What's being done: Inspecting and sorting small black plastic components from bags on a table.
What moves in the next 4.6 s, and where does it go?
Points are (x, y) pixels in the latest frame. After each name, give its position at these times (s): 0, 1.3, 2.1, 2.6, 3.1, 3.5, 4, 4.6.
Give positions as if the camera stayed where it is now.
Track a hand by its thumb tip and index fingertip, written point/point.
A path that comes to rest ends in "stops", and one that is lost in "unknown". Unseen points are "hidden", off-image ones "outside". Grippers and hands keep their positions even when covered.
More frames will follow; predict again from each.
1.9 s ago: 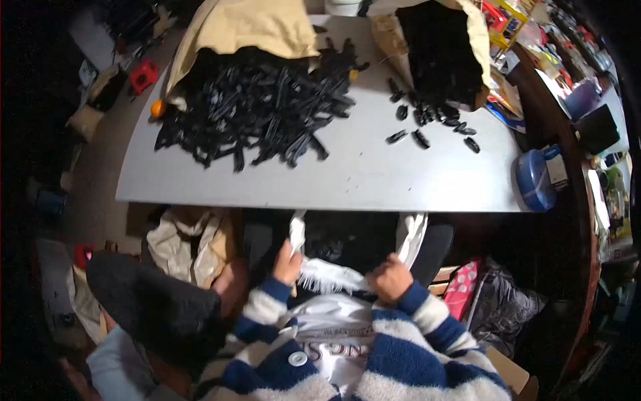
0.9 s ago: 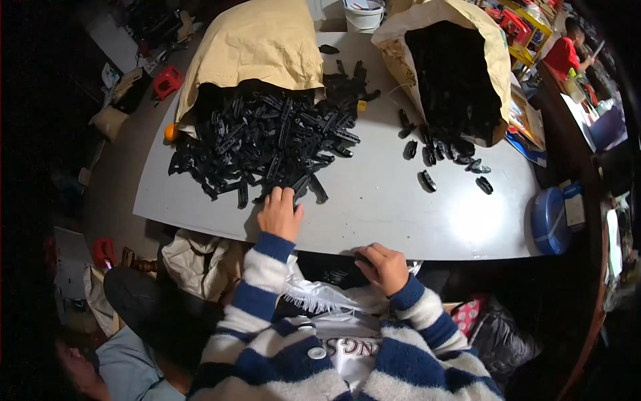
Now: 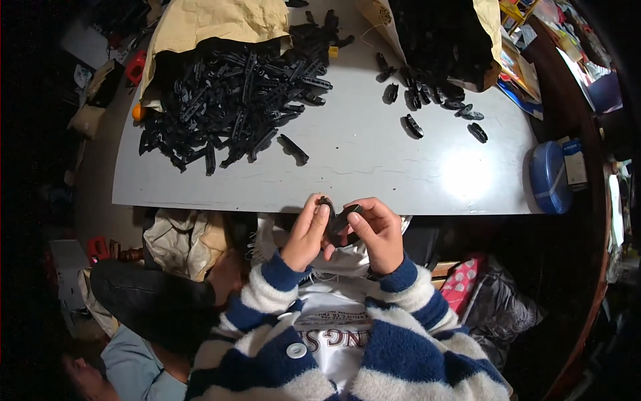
white woven sack: (340, 259) (340, 259) (328, 260) (305, 255) (305, 255) (305, 255) (316, 236) (318, 234)
short black plastic part: (344, 220) (378, 185) hidden hidden hidden hidden hidden hidden
long black plastic part: (329, 216) (368, 193) hidden hidden hidden hidden hidden hidden
short black plastic part: (413, 126) (413, 126) (362, 183) (329, 219) (337, 230) (350, 233) hidden hidden
long black plastic part: (293, 149) (293, 149) (308, 200) (317, 230) (332, 234) (342, 239) hidden hidden
left hand: (321, 202)/(334, 211) (334, 207)/(334, 186) (308, 258)/(306, 253) (326, 238)/(320, 216) (330, 249)/(325, 228) (342, 254)/(340, 234) (350, 256)/(337, 247) (348, 254)/(338, 245)
right hand: (351, 217)/(347, 210) (381, 180)/(382, 165) (345, 251)/(338, 241) (324, 231)/(320, 216) (324, 244)/(330, 211) (341, 250)/(345, 237) (345, 241)/(340, 230) (353, 236)/(351, 229)

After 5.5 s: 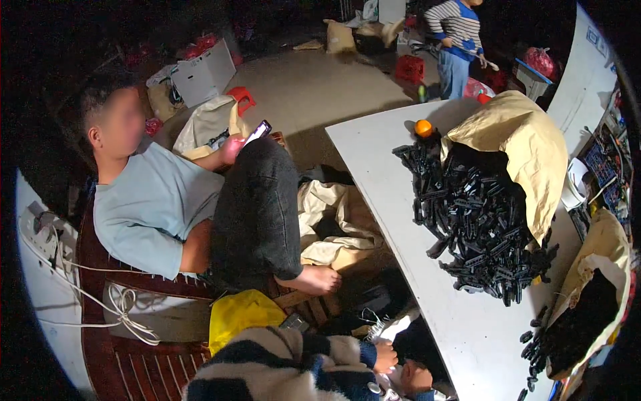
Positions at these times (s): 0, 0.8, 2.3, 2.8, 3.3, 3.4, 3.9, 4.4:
white woven sack: (406, 349) (405, 344) (394, 355) (391, 354) (394, 354) stops
left hand: (388, 373)/(389, 361) (388, 372)/(389, 360) (347, 318)/(353, 297) (365, 345)/(361, 311) (370, 345)/(362, 312) (369, 345)/(362, 312) (363, 345)/(363, 310) (364, 344)/(361, 308)

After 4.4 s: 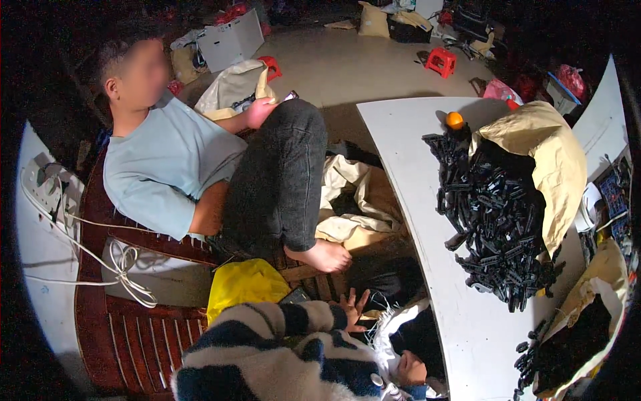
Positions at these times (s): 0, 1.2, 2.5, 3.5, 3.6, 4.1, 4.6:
left hand: (365, 329)/(368, 291) (363, 326)/(365, 292) (363, 328)/(369, 294) (358, 327)/(365, 294) (358, 327)/(366, 296) (362, 324)/(370, 305) (367, 322)/(371, 300)

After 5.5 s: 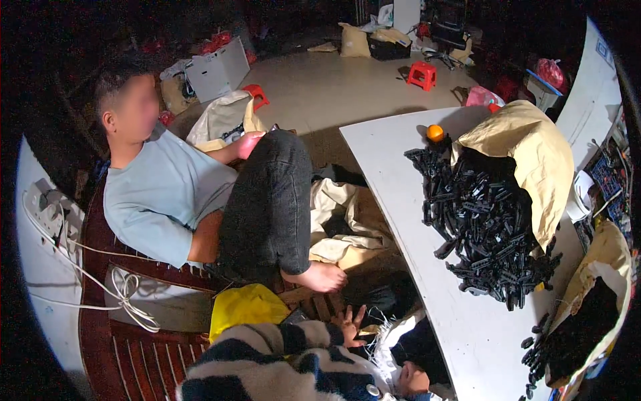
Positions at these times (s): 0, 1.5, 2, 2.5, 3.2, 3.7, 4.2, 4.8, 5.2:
left hand: (367, 341)/(363, 310) (365, 340)/(362, 308) (360, 342)/(363, 320) (363, 342)/(363, 307) (364, 342)/(363, 307) (364, 321)/(364, 323) (365, 342)/(363, 308) stops

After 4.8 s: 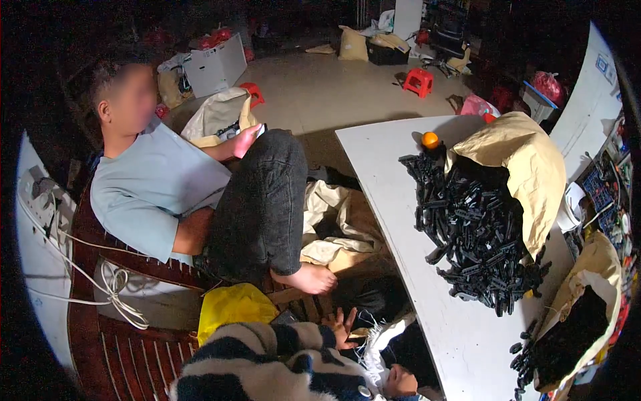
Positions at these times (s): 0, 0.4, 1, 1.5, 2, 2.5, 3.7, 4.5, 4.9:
white woven sack: (383, 356) (385, 353) (390, 362) (421, 381) (421, 381) (421, 381) (421, 381) (421, 381) (391, 377)
long black plastic part: hidden hidden hidden hidden (459, 297) (456, 309) (458, 353) (420, 376) hidden
short black plastic part: hidden hidden hidden hidden hidden (491, 351) (457, 366) (431, 383) hidden
handful of short black plastic parts: hidden hidden (525, 355) (528, 360) (503, 335) (494, 337) stops
left hand: (355, 343)/(356, 311) (357, 342)/(355, 308) (334, 340)/(342, 322) (429, 323)/(439, 316) (452, 301)/(463, 293) (447, 310)/(457, 306) (456, 358)/(453, 353) (414, 384)/(420, 373) (383, 373)/(391, 363)
right hand: (390, 369)/(392, 365) (392, 368)/(393, 364) (392, 370)/(396, 363) (509, 360)/(519, 353) (483, 338)/(501, 327) (482, 356)/(491, 346) (459, 368)/(464, 360) (426, 386)/(436, 373) (395, 383)/(403, 380)

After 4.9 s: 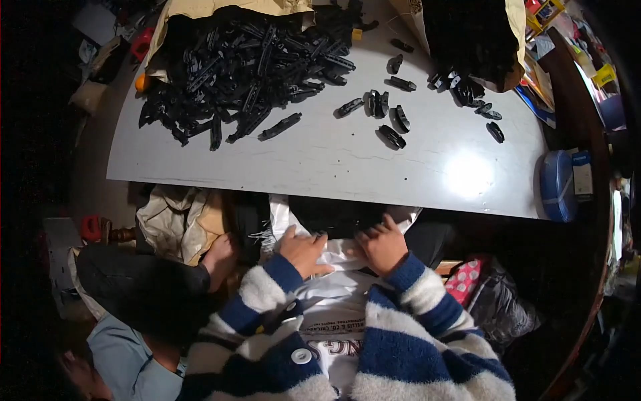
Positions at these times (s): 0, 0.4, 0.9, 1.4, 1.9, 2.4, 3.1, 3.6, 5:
white woven sack: (340, 251) (346, 263) (337, 268) stops
long black plastic part: (280, 126) (280, 126) (280, 126) (280, 126) (288, 125) hidden hidden (298, 182) hidden
short black plastic part: (392, 137) (392, 137) (386, 145) (345, 167) (273, 208) (173, 270) (170, 294) (321, 185) hidden
left hand: (335, 251)/(329, 236) (336, 277)/(326, 270) (342, 200)/(333, 192) (305, 169)/(295, 140) (296, 138)/(274, 118) (286, 137)/(275, 132) (278, 135)/(271, 129) (304, 191)/(302, 177) (275, 131)/(275, 124)
right hand: (357, 245)/(362, 232) (379, 226)/(380, 223) (399, 150)/(398, 140) (257, 331)/(254, 320) (221, 339)/(188, 319) (196, 259)/(149, 211) (208, 280)/(145, 262) (339, 169)/(335, 169) (364, 113)/(360, 101)

